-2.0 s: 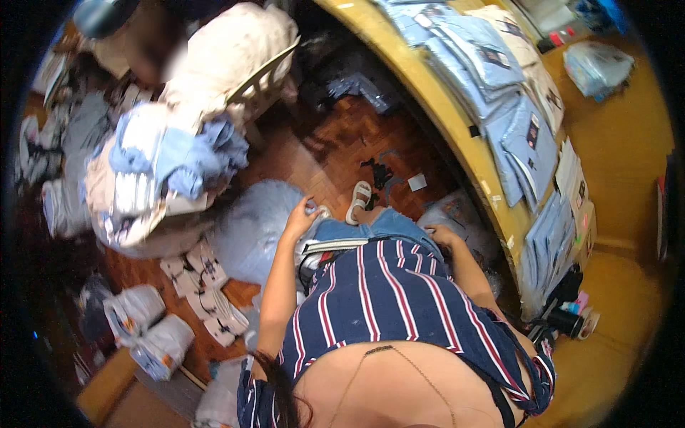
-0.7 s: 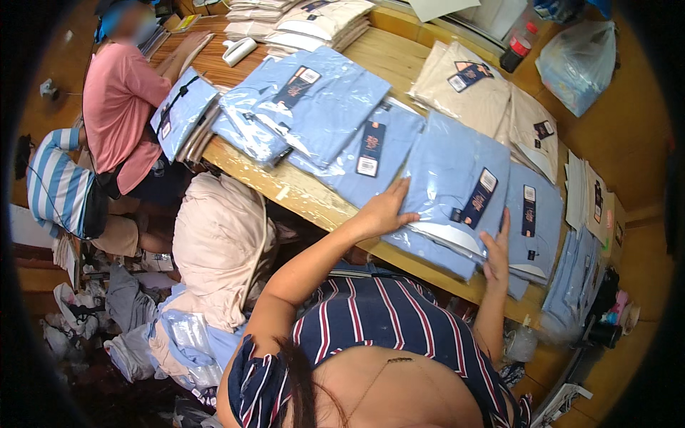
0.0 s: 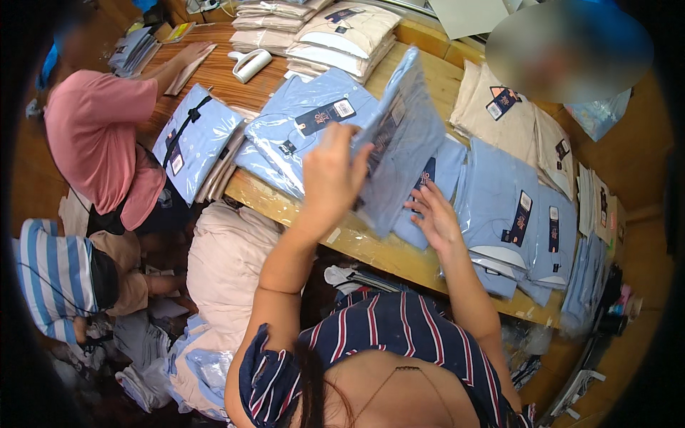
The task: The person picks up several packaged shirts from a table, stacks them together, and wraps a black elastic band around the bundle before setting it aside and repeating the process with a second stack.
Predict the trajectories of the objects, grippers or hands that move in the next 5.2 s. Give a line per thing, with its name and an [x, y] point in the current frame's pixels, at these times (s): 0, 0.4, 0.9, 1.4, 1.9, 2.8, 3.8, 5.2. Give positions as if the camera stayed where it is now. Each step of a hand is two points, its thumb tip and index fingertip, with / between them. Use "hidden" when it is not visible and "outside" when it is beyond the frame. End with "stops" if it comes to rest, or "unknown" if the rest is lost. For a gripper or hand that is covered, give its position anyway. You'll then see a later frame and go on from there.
packaged light blue shirt: [398, 139] [328, 116] [292, 117] [291, 119] [291, 119] [291, 119] [291, 119] hidden
stack of packaged blue shirts: [499, 209] [499, 209] [499, 209] [499, 209] [489, 232] [469, 250] [498, 233] hidden
left hand: [370, 149]/[358, 133] [291, 117]/[273, 101] [240, 129]/[240, 109] [467, 184]/[450, 160] [474, 217]/[457, 211] [465, 248]/[447, 206] [489, 219]/[467, 180] unknown
right hand: [422, 191]/[426, 182] [338, 160]/[365, 145] [335, 193]/[341, 155] [526, 232]/[535, 229] [510, 251]/[523, 248] [510, 243]/[490, 240] [521, 234]/[512, 230] [351, 217]/[353, 215]

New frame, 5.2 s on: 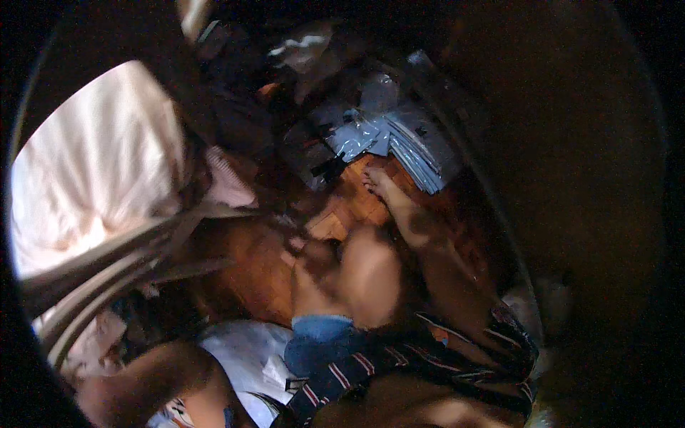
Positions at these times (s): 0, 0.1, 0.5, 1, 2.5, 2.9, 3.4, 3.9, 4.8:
bundle of packaged blue shirts: [348, 139] [348, 139] [361, 134] [408, 158] [391, 190] [408, 172] [386, 259] [362, 305] hidden
black fabric band: [326, 166] [326, 166] [337, 150] [408, 166] [382, 187] [404, 167] [382, 200] [381, 274] outside
right hand: [362, 169]/[363, 169] [350, 165]/[352, 165] [335, 148]/[341, 149] [417, 167]/[417, 159] [401, 187]/[414, 170] [443, 180]/[447, 170] [452, 195]/[447, 184] [461, 268]/[470, 224] outside

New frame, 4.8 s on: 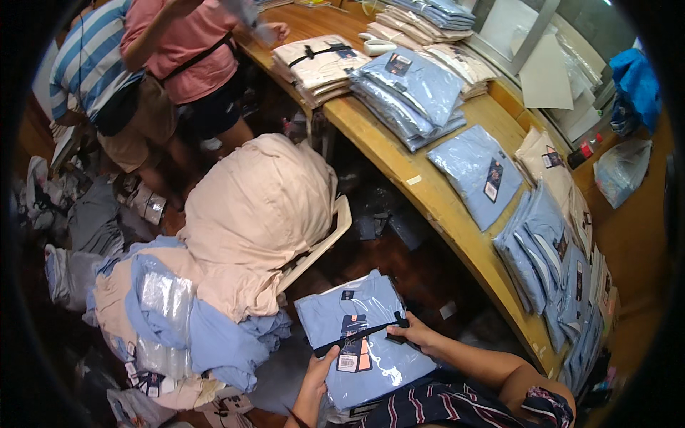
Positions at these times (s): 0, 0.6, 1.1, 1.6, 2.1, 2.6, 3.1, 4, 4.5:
bundle of packaged blue shirts: [362, 337] [429, 348] [523, 226] [520, 142] [561, 143] [619, 284] [577, 301] [585, 299] [585, 299]
bundle of packaged blue shirts: hidden hidden [519, 200] [520, 145] [520, 135] [521, 127] stops
black fabric band: [362, 334] [422, 336] [525, 226] [512, 118] [550, 116] [591, 278] [558, 287] [585, 296] [567, 243]
left hand: [334, 347]/[337, 349] [435, 403]/[423, 370] [508, 196]/[491, 165] [475, 94]/[460, 94] [523, 88]/[505, 77] [603, 258]/[600, 238] [561, 276]/[560, 250] [601, 277]/[601, 275] [586, 214]/[589, 211]
right hand: [385, 329]/[392, 319] [425, 338]/[419, 308] [540, 255]/[551, 227] [549, 155]/[560, 156] [592, 153]/[595, 157] [615, 305]/[625, 298] [578, 318]/[578, 313] [593, 330]/[594, 325] [591, 297]/[599, 284]

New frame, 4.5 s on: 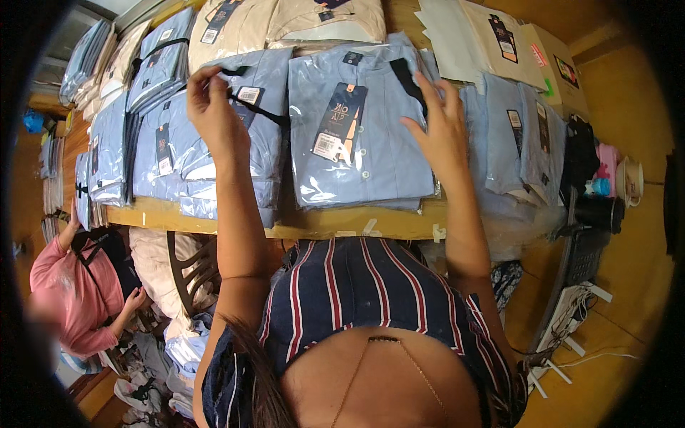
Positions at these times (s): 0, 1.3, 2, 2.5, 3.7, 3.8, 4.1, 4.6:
bundle of packaged blue shirts: [359, 128] [373, 135] [378, 129] [383, 133] [389, 154] [387, 152] [382, 150] [387, 148]
black fabric band: [262, 110] [273, 49] stops
packaged light blue shirt: [359, 126] [547, 133] [373, 124] [381, 128] hidden hidden hidden hidden
packaged light blue shirt: [541, 139] hidden [535, 141] [512, 104] [374, 116] [375, 116] [368, 123] [376, 123]
packaged light blue shirt: hidden hidden [487, 145] [487, 145] [487, 145] [487, 145] [502, 159] [598, 153]
left hand: [220, 76]/[219, 68] [326, 166]/[323, 146] [322, 163]/[297, 128] [301, 138]/[329, 131] [307, 133]/[315, 116] [317, 140]/[309, 117] [320, 146]/[300, 115] [303, 120]/[307, 98]
right hand: [418, 112]/[420, 84] [611, 184]/[622, 166] [519, 163]/[536, 156] [513, 168]/[527, 138] [392, 202]/[377, 179] [381, 208]/[364, 184] [477, 215]/[482, 178] [614, 208]/[620, 199]

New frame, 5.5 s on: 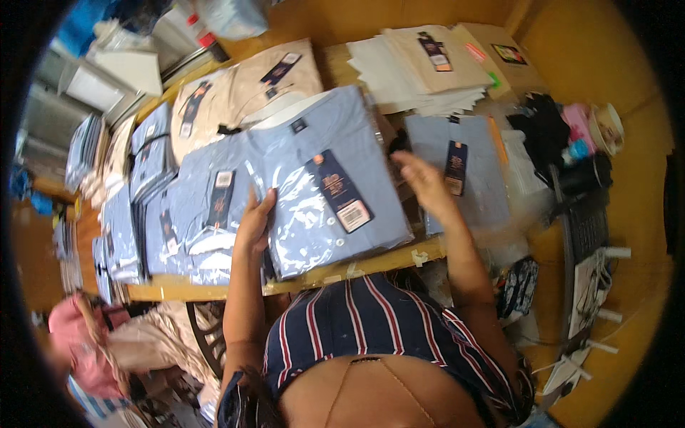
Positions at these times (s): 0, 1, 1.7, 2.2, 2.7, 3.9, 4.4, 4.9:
bundle of packaged blue shirts: [332, 198] [339, 186] [339, 186] [339, 186] [339, 186] [339, 186] [313, 182] [307, 193]
black fabric band: [229, 129] [246, 143] [242, 189] [410, 161] [394, 165] [373, 158] [308, 173] [308, 180]
packaged light blue shirt: [326, 184] [336, 181] [336, 181] [336, 181] [336, 181] [336, 181] [308, 178] [300, 193]
left hand: [275, 188]/[264, 177] [253, 159]/[249, 157] [201, 189]/[209, 166] [408, 165]/[410, 158] [379, 174]/[400, 175] [341, 177]/[348, 170] [222, 181]/[241, 198] [291, 87]/[277, 93]
right hand: [402, 174]/[400, 150] [430, 150]/[428, 145] [457, 146]/[456, 154] [414, 163]/[415, 162] [413, 161]/[404, 147] [419, 159]/[418, 155] [382, 115]/[383, 137] [329, 178]/[345, 177]

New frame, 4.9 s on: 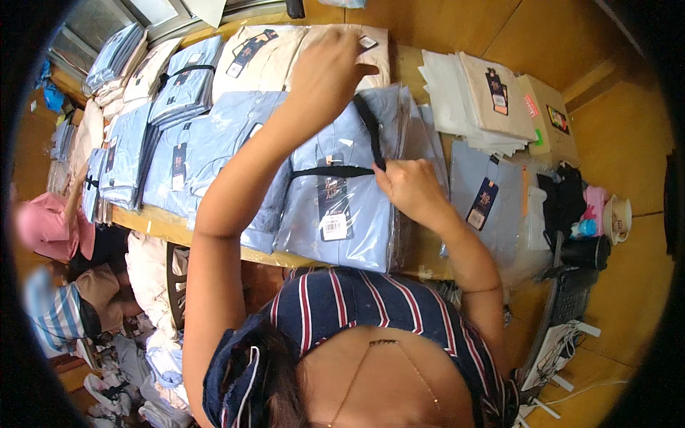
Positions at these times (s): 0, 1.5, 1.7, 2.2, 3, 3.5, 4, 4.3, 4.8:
bundle of packaged blue shirts: [345, 180] [341, 214] [336, 208] [335, 216] [320, 212] [325, 209] [362, 210] [371, 199] [397, 236]
black fabric band: [359, 169] [377, 215] [330, 199] [344, 211] [326, 223] [333, 228] [373, 211] [382, 214] hidden
packaged light blue shirt: [337, 177] [331, 210] [327, 205] [328, 214] [314, 206] [321, 206] [361, 205] [373, 194] hidden
left hand: [379, 74]/[360, 74] [359, 201]/[360, 187] [343, 207]/[346, 199] [349, 225]/[352, 213] [320, 231]/[315, 224] [330, 225]/[321, 225] [325, 212]/[292, 184] [325, 214]/[285, 187] [315, 308]/[276, 214]
right hand: [376, 173]/[390, 177] [378, 206]/[369, 205] [336, 227]/[308, 197] [369, 281]/[378, 279] [348, 199]/[340, 192] [360, 216]/[351, 206] [436, 209]/[433, 200] [415, 228]/[418, 199] [455, 213]/[454, 187]

